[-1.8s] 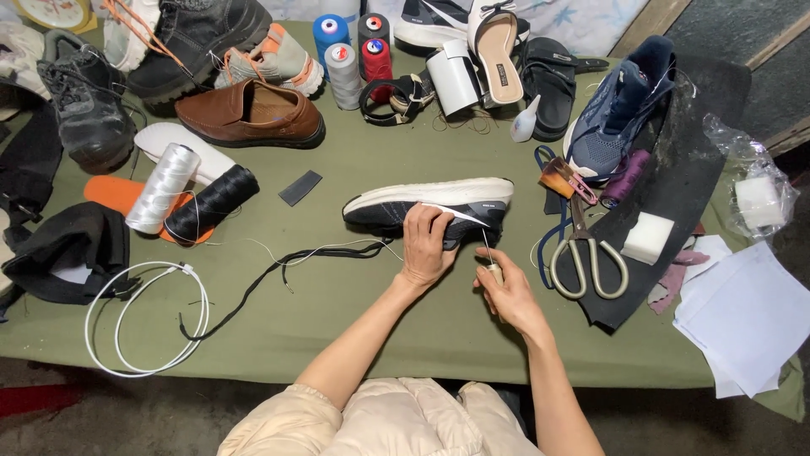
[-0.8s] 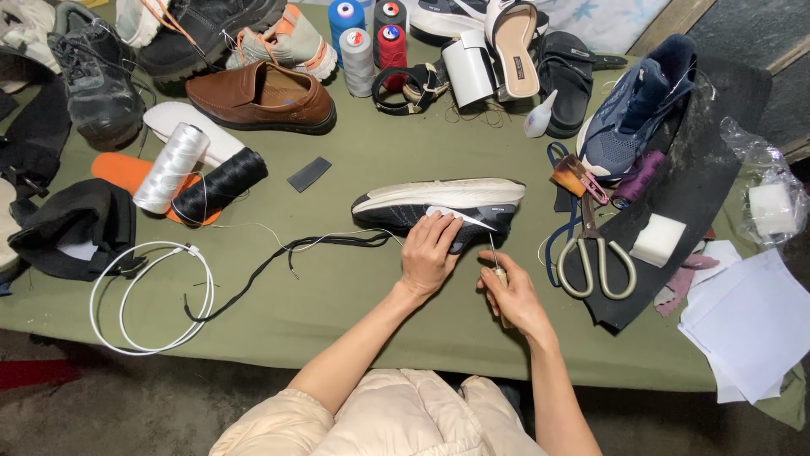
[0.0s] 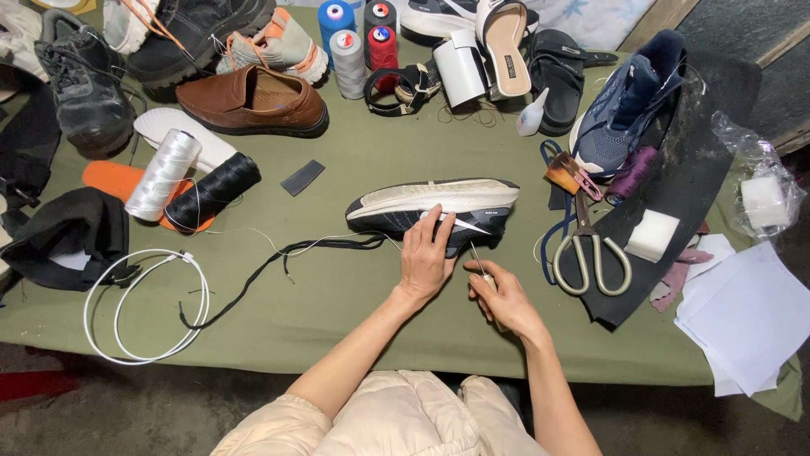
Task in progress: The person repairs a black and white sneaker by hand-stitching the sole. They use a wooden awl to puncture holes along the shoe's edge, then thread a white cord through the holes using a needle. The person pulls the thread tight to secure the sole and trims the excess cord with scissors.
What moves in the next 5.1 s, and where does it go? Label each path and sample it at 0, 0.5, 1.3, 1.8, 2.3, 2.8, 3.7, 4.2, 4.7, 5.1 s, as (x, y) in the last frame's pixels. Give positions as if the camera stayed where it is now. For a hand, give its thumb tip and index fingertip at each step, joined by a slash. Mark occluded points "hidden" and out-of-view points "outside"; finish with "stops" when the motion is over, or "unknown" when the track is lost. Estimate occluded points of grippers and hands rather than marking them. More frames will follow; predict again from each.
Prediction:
wooden-handled awl: (487, 279) (486, 275) (484, 266) (479, 265) (470, 268) (469, 268) (508, 265) (468, 187) stops
left hand: (453, 240)/(451, 216) (459, 240)/(456, 203) (454, 246)/(453, 206) (448, 238)/(449, 205) (445, 237)/(447, 204) (444, 242)/(433, 217) (443, 238)/(432, 211) (444, 242)/(433, 217) stops
right hand: (473, 278)/(467, 268) (472, 275)/(464, 265) (474, 271)/(468, 251) (470, 269)/(463, 251) (463, 271)/(456, 258) (461, 272)/(453, 257) (504, 278)/(496, 264) (454, 195)/(462, 178) stops

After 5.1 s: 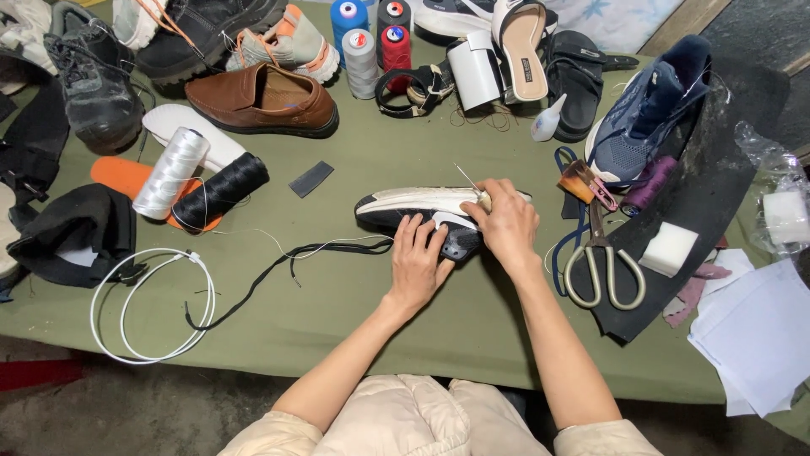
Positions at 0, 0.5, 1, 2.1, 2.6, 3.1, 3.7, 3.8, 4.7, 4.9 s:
black and white sneaker: (443, 217) (446, 212) (445, 180) (440, 177) (433, 188) (433, 182) (436, 178) (435, 176) (443, 205) (444, 207)
wooden-handled awl: (482, 196) (487, 194) (511, 192) (517, 166) (517, 184) (517, 173) (521, 169) (521, 169) (533, 196) (534, 203)
length of white thread: (323, 246) (323, 246) (323, 246) (323, 246) (323, 246) (323, 246) (352, 256) (363, 254) (212, 260) (243, 236)
left hand: (452, 253)/(444, 228) (450, 247)/(446, 219) (461, 184)/(453, 170) (373, 158)/(355, 143) (407, 232)/(380, 188) (381, 243)/(374, 208) (429, 250)/(422, 241) (437, 258)/(424, 247) (231, 158)/(234, 158) (328, 191)/(310, 164)
right hand: (465, 207)/(476, 191) (469, 200)/(479, 184) (482, 198)/(493, 174) (495, 167)/(503, 165) (485, 181)/(518, 159) (501, 179)/(508, 158) (503, 170)/(513, 149) (500, 171)/(512, 148) (514, 198)/(519, 179) (509, 203)/(518, 184)

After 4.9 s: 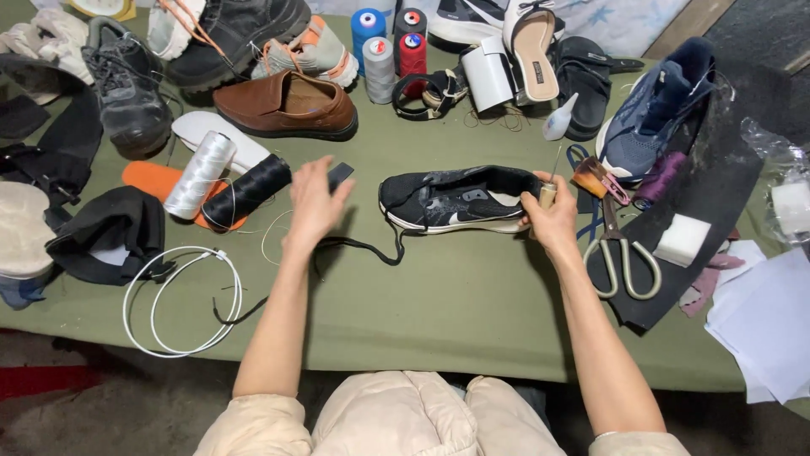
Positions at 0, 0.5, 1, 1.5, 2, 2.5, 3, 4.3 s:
wooden-handled awl: (548, 194) (508, 198) (498, 218) (491, 208) (496, 197) (494, 198) (493, 203) (496, 216)
left hand: (350, 185)/(332, 160) (451, 184)/(439, 168) (439, 187)/(439, 169) (440, 177)/(442, 168) (442, 183)/(442, 168) (441, 192)/(447, 171) (439, 194)/(448, 173) (439, 201)/(452, 190)
right hand: (524, 194)/(532, 176) (499, 200)/(502, 181) (492, 228)/(483, 213) (476, 214)/(475, 195) (477, 201)/(493, 179) (476, 199)/(485, 184) (478, 202)/(486, 188) (478, 213)/(485, 204)

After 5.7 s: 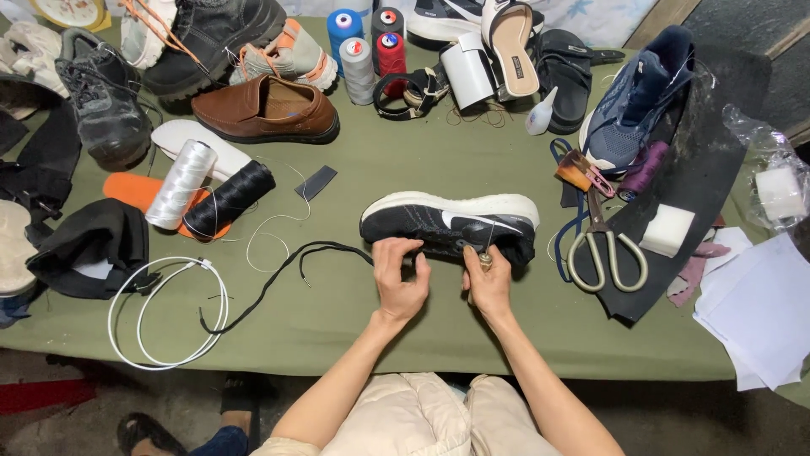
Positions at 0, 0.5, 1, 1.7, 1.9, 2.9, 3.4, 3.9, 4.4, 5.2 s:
wooden-handled awl: (485, 258) (489, 251) (488, 260) (499, 277) (492, 268) (482, 255) (482, 242) (482, 262) (489, 273) (489, 273)
left hand: (417, 254)/(422, 246) (443, 230)/(454, 246) (451, 213)/(451, 233) (450, 208)/(456, 239) (452, 210)/(458, 239) (450, 240)/(446, 217) (443, 205)/(445, 196) (437, 227)/(438, 200) (440, 246)/(435, 215) (441, 245)/(442, 229)
right hand: (467, 251)/(465, 258) (465, 244)/(471, 246) (466, 255)/(470, 258) (492, 287)/(487, 251) (484, 278)/(480, 246) (470, 245)/(469, 261) (472, 238)/(469, 251) (479, 273)/(474, 256) (481, 282)/(479, 266) (478, 277)/(475, 270)

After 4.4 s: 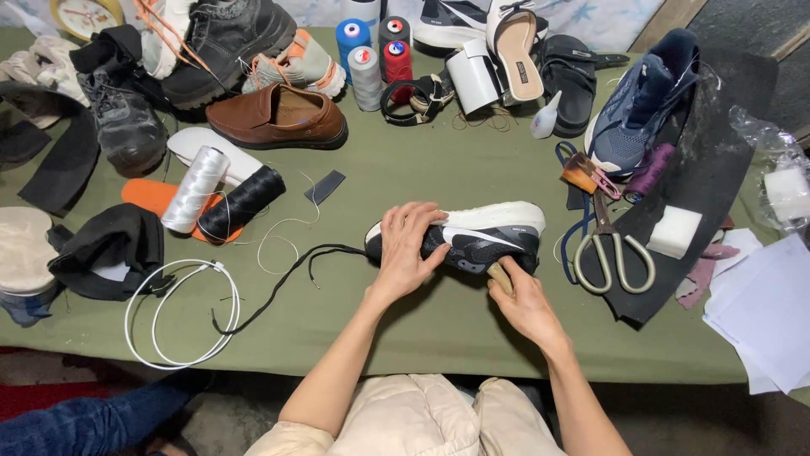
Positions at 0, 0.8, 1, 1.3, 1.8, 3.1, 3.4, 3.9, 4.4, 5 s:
black and white sneaker: (456, 238) (456, 236) (456, 236) (453, 229) (454, 230) (440, 198) (438, 196) (440, 195) (442, 206) (441, 210)
wooden-handled awl: (499, 275) (499, 275) (499, 276) (501, 266) (497, 269) (473, 190) (465, 191) (483, 194) (484, 221) (483, 232)
left hand: (449, 248)/(445, 217) (450, 248)/(452, 231) (451, 247)/(452, 230) (448, 239)/(451, 221) (447, 245)/(446, 224) (431, 177)/(430, 179) (428, 174)/(431, 176) (435, 185)/(435, 167) (455, 188)/(446, 173) (422, 196)/(433, 178)
right hand: (490, 284)/(489, 268) (487, 279)/(484, 272) (490, 280)/(488, 275) (494, 271)/(488, 266) (480, 270)/(477, 269) (472, 196)/(470, 182) (465, 198)/(456, 179) (483, 199)/(476, 186) (488, 229)/(480, 212) (486, 245)/(472, 222)

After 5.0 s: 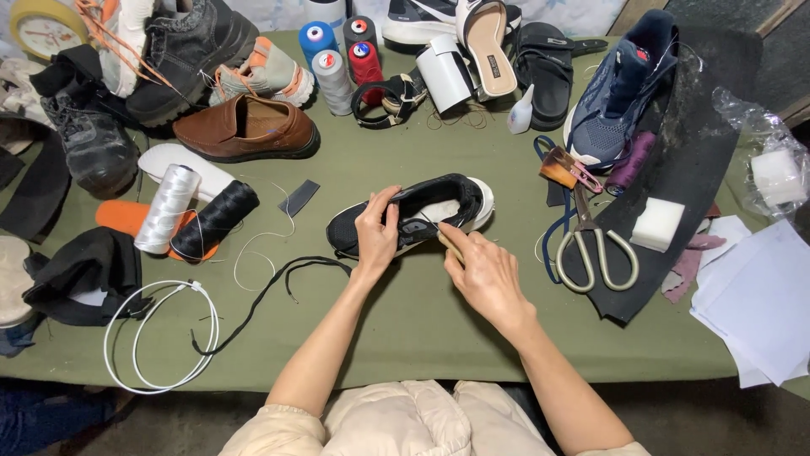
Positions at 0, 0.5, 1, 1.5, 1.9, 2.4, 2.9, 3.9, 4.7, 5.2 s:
black and white sneaker: (411, 218) (412, 217) (414, 218) (414, 217) (413, 218) (412, 219) (412, 242) (413, 262) (413, 236) (406, 222)
wooden-handled awl: (451, 241) (448, 227) (441, 229) (441, 227) (442, 229) (443, 231) (456, 267) (461, 287) (457, 264) (453, 241)
left hand: (391, 204)/(401, 185) (406, 199)/(410, 186) (407, 208)/(405, 189) (399, 195)/(404, 184) (402, 194)/(405, 184) (410, 200)/(411, 191) (424, 252)/(417, 216) (381, 263)/(370, 238) (391, 228)/(390, 208) (404, 213)/(397, 190)
right hand: (454, 254)/(440, 231) (452, 238)/(444, 217) (450, 244)/(439, 222) (454, 245)/(437, 223) (453, 249)/(436, 224) (449, 248)/(439, 223) (458, 279)/(454, 248) (453, 292)/(446, 276) (446, 266)/(445, 250) (443, 246)/(445, 220)

